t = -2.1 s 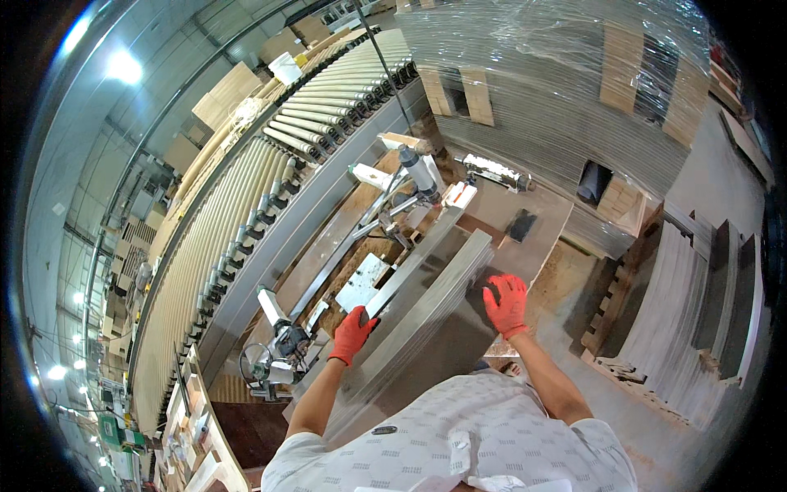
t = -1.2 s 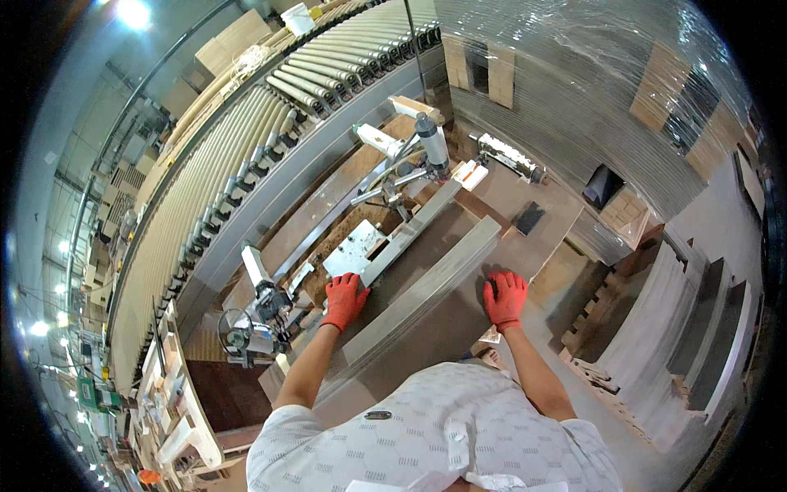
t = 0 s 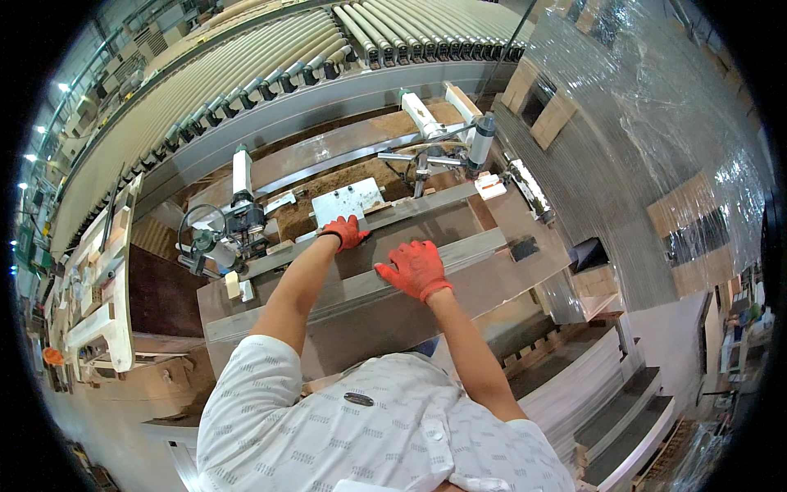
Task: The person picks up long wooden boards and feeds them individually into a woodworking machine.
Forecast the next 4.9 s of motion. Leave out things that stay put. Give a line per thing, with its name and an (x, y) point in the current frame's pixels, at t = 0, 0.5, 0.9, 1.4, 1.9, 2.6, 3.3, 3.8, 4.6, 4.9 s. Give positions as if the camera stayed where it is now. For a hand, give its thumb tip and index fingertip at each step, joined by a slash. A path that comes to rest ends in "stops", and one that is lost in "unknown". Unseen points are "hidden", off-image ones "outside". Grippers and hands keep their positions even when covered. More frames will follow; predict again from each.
long grey wooden board: (364, 223) (347, 232) (342, 232) (339, 230) (342, 231) (357, 222) (386, 225) (355, 279) hidden hidden
stack of long grey wooden boards: (366, 288) (366, 288) (366, 288) (366, 288) (366, 288) (366, 288) (366, 288) (366, 288) (345, 286) (341, 288)
left hand: (369, 234)/(350, 223) (381, 233)/(361, 220) (380, 230)/(362, 216) (379, 227)/(361, 213) (379, 230)/(360, 216) (361, 234)/(348, 219) (378, 240)/(374, 221) (347, 304)/(342, 282) (210, 323)/(207, 310) (202, 323)/(207, 311)
right hand: (380, 267)/(390, 255) (391, 267)/(401, 262) (399, 260)/(400, 251) (400, 258)/(397, 249) (400, 264)/(399, 254) (379, 266)/(392, 256) (515, 222)/(528, 213) (493, 219)/(487, 214) (501, 214)/(487, 205) (505, 215)/(490, 206)

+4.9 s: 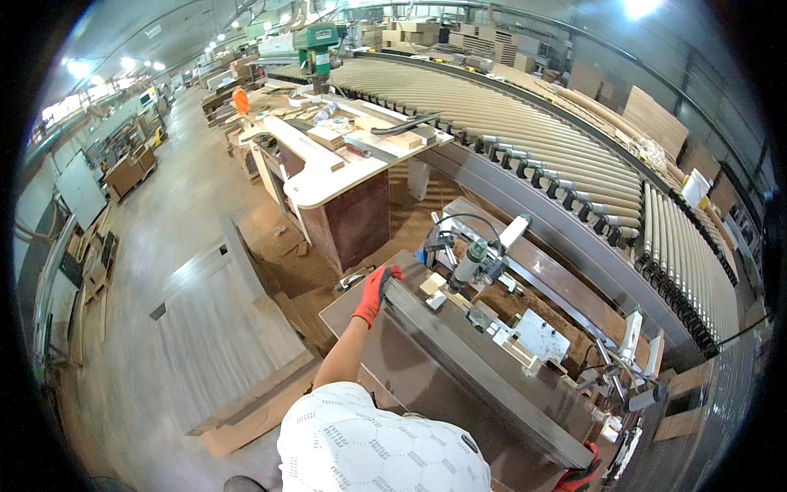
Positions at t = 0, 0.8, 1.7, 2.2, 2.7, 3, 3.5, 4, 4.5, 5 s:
stack of long grey wooden boards: (476, 374) (476, 382) (484, 383) (473, 382) (482, 384) (482, 383) (476, 381) (421, 374) (426, 367) (427, 347)
left hand: (388, 269)/(399, 269) (389, 267)/(399, 279) (393, 280)/(409, 289) (376, 273)/(390, 277) (390, 290)/(396, 276) (389, 275)/(397, 284) (383, 277)/(391, 275) (346, 238)/(351, 247) (351, 240)/(357, 236) (393, 300)/(365, 299)
right hand: (599, 455)/(599, 440) (592, 465)/(586, 452) (581, 487)/(593, 472) (591, 464)/(585, 450) (600, 468)/(592, 456) (599, 467)/(595, 455) (572, 473)/(578, 460) outside/(504, 485) (502, 489)/(501, 480) (507, 461)/(497, 452)

